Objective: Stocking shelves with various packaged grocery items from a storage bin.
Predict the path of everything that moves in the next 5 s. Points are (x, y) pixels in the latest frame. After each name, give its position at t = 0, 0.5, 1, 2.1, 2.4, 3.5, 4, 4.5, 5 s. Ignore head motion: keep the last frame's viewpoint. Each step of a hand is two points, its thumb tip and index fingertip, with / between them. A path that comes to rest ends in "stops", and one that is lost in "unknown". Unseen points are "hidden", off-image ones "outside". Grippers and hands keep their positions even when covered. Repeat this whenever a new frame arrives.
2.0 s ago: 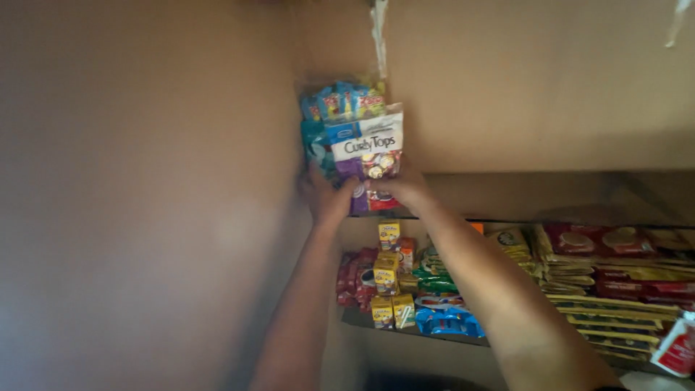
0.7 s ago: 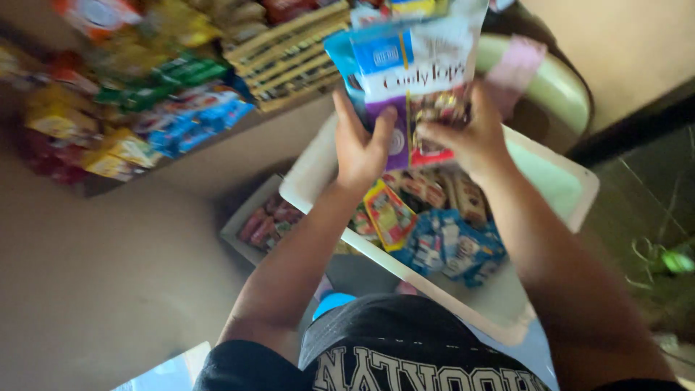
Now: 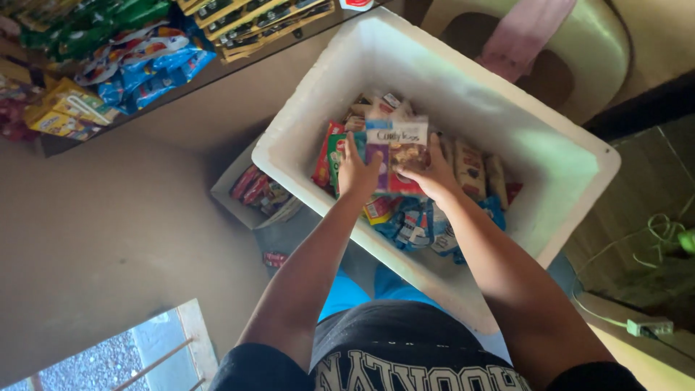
Curly Tops bag with teal candy bag: (395, 154) (390, 167) (390, 167) hidden hidden hidden hidden hidden hidden
blue and yellow cracker multipack: hidden hidden hidden hidden hidden (412, 162) (391, 173) (401, 190) (454, 300)
left hand: (380, 155)/(346, 130) (372, 151)/(369, 140) (41, 59)/(29, 37) outside outside (385, 159)/(357, 139) (387, 194)/(370, 169) (390, 180)/(378, 155) (284, 47)/(241, 18)
right hand: (398, 169)/(428, 136) (374, 157)/(366, 145) (97, 64)/(41, 20) outside outside (430, 163)/(437, 158) (420, 189)/(429, 166) (418, 165)/(425, 146) (354, 20)/outside

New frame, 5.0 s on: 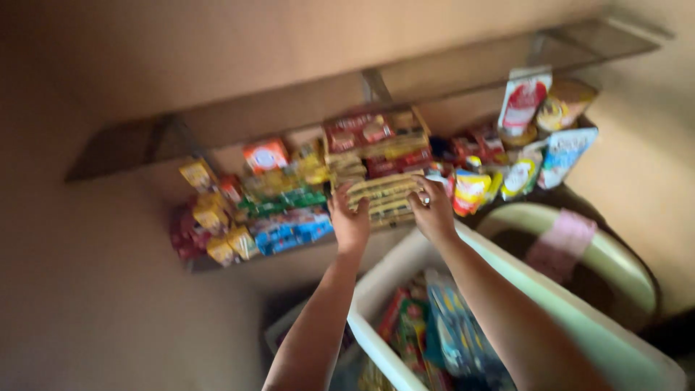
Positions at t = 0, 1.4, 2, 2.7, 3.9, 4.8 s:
bunch of red Nescafe and gold sachets: (375, 133) (361, 129) (357, 140) (370, 170) (468, 322) (450, 243)
stack of red Nescafe sachets: (396, 163) (396, 163) (396, 163) (396, 163) (396, 163) (398, 133)
small stack of gold coffee sachets: (346, 169) (346, 169) (346, 169) (346, 169) (346, 169) (352, 145)
left hand: (366, 200)/(349, 184) (337, 143)/(319, 135) (328, 155)/(301, 154) (330, 183)/(323, 169) (426, 326)/(408, 299) (366, 173)/(356, 137)
right hand: (405, 193)/(412, 178) (395, 139)/(413, 127) (394, 154)/(410, 143) (408, 188)/(408, 175) (491, 311)/(517, 291) (392, 162)/(414, 122)

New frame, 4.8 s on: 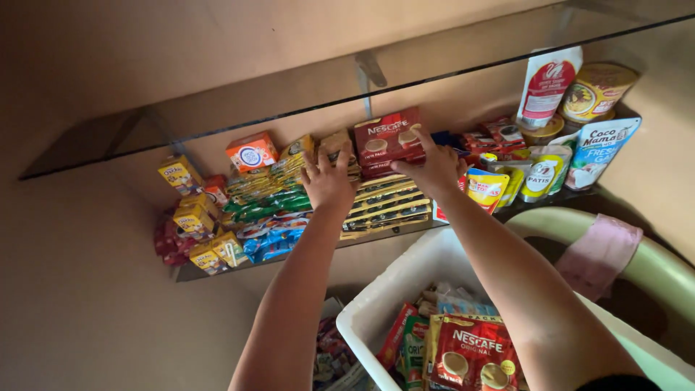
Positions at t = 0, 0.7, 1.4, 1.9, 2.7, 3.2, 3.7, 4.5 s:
stack of red Nescafe sachets: (389, 141) (407, 143) (435, 195) (472, 323) (481, 335) stops
small stack of gold coffee sachets: (338, 152) (348, 160) (349, 193) (412, 326) (399, 347) stops
yellow Tang sachets with orange box: (266, 168) (266, 168) (266, 168) (266, 168) (266, 168) (266, 168) (266, 168) (240, 159)
left hand: (358, 185)/(346, 141) (354, 182)/(354, 152) (360, 229)/(365, 196) (408, 362)/(414, 326) (359, 307)/(355, 292) (311, 219)/(285, 209) (308, 198)/(302, 204) (237, 191)/(190, 148)
right hand: (390, 172)/(419, 122) (406, 175)/(428, 144) (442, 230)/(472, 198) (490, 357)/(501, 323) (377, 327)/(368, 305) (364, 217)/(376, 187) (366, 188)/(390, 174) (266, 186)/(258, 131)

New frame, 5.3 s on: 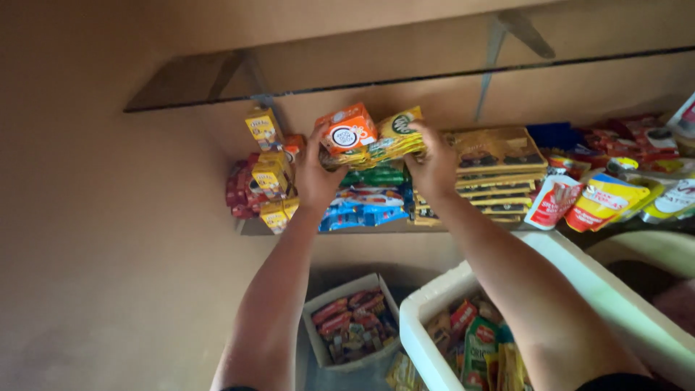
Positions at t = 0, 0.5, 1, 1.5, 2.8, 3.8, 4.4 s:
yellow Tang sachets with orange box: (369, 137) (483, 248) (544, 368) (530, 369) (572, 377) stops
bunch of green Milo and other sachets: (372, 178) (372, 178) (372, 178) (372, 178) (372, 178) (352, 171) (369, 178)
left hand: (347, 167)/(325, 124) (421, 263)/(419, 229) (497, 372)/(479, 327) (477, 369)/(447, 321) (368, 216)/(346, 175) (384, 202)/(383, 166) (385, 216)/(381, 167)
right hand: (407, 151)/(411, 122) (507, 260)/(540, 240) (558, 384)/(572, 359) outside/(506, 353) (387, 206)/(412, 175) (425, 198)/(412, 197) (435, 184)/(409, 184)

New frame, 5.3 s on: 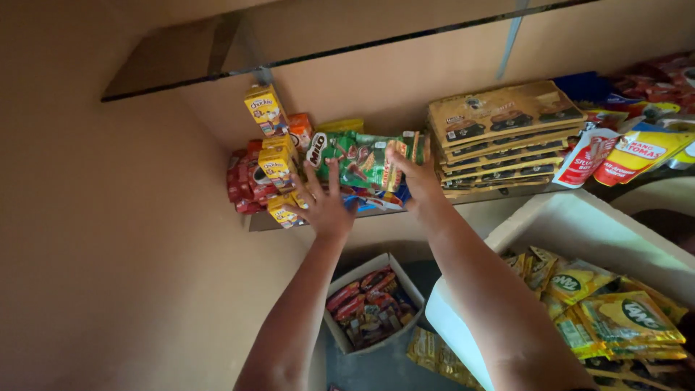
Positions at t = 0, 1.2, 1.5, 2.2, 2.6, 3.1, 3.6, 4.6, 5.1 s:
bunch of green Milo and other sachets: (367, 161) (403, 236) (471, 270) (527, 345) (515, 331) (512, 291) stops
blue Bear Brand milk sachets: (364, 204) (364, 204) (364, 204) (364, 204) (364, 204) (364, 204) (364, 204) (351, 219) (379, 308)
left hand: (360, 206)/(331, 159) (340, 229)/(312, 198) (405, 263)/(389, 237) (447, 305)/(463, 304) (490, 374)/(477, 320) (369, 282)/(349, 252) (341, 248)/(332, 219) (350, 260)/(350, 249) (337, 308)/(329, 297)
right hand: (390, 152)/(413, 133) (441, 252)/(452, 218) (536, 313)/(523, 280) (576, 358)/(585, 334) (559, 328)/(580, 306) (430, 290)/(426, 275) (367, 228)/(369, 225) (381, 222)/(373, 225) (394, 312)/(390, 299)

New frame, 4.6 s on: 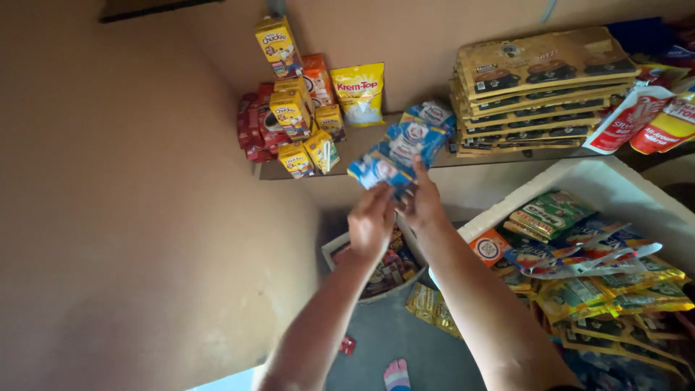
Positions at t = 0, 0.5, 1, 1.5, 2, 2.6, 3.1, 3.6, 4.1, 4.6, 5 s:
blue Bear Brand milk sachets: (402, 152) (424, 239) (544, 328) (558, 332) (526, 331) (511, 280) (511, 280) (511, 280) (511, 280) (511, 280) hidden
yellow Chuckie drink carton: (321, 151) (321, 151) (321, 151) (321, 151) (321, 151) (321, 151) (321, 151) (326, 146) (342, 139) (343, 129) (300, 74)
bunch of yellow Chuckie cartons: (292, 108) (292, 108) (292, 108) (292, 108) (292, 108) (292, 108) (292, 108) (279, 98) (289, 86) (287, 86) (297, 100)
left hand: (389, 199)/(390, 187) (371, 247)/(362, 236) (486, 294)/(498, 274) (527, 312)/(506, 279) (502, 317)/(464, 282) (385, 258)/(365, 239) (296, 183)/(260, 159) (287, 109)/(228, 92) (291, 88)/(259, 75) (293, 84)/(256, 72) (295, 76)/(257, 53)
right hand: (420, 159)/(408, 161) (435, 253)/(429, 239) (561, 371)/(546, 336) (582, 350)/(585, 326) (540, 350)/(554, 316) (434, 274)/(439, 251) (331, 189)/(339, 154) (305, 166)/(323, 125) (328, 155)/(339, 128) (329, 144)/(335, 127) (303, 94)/(286, 49)

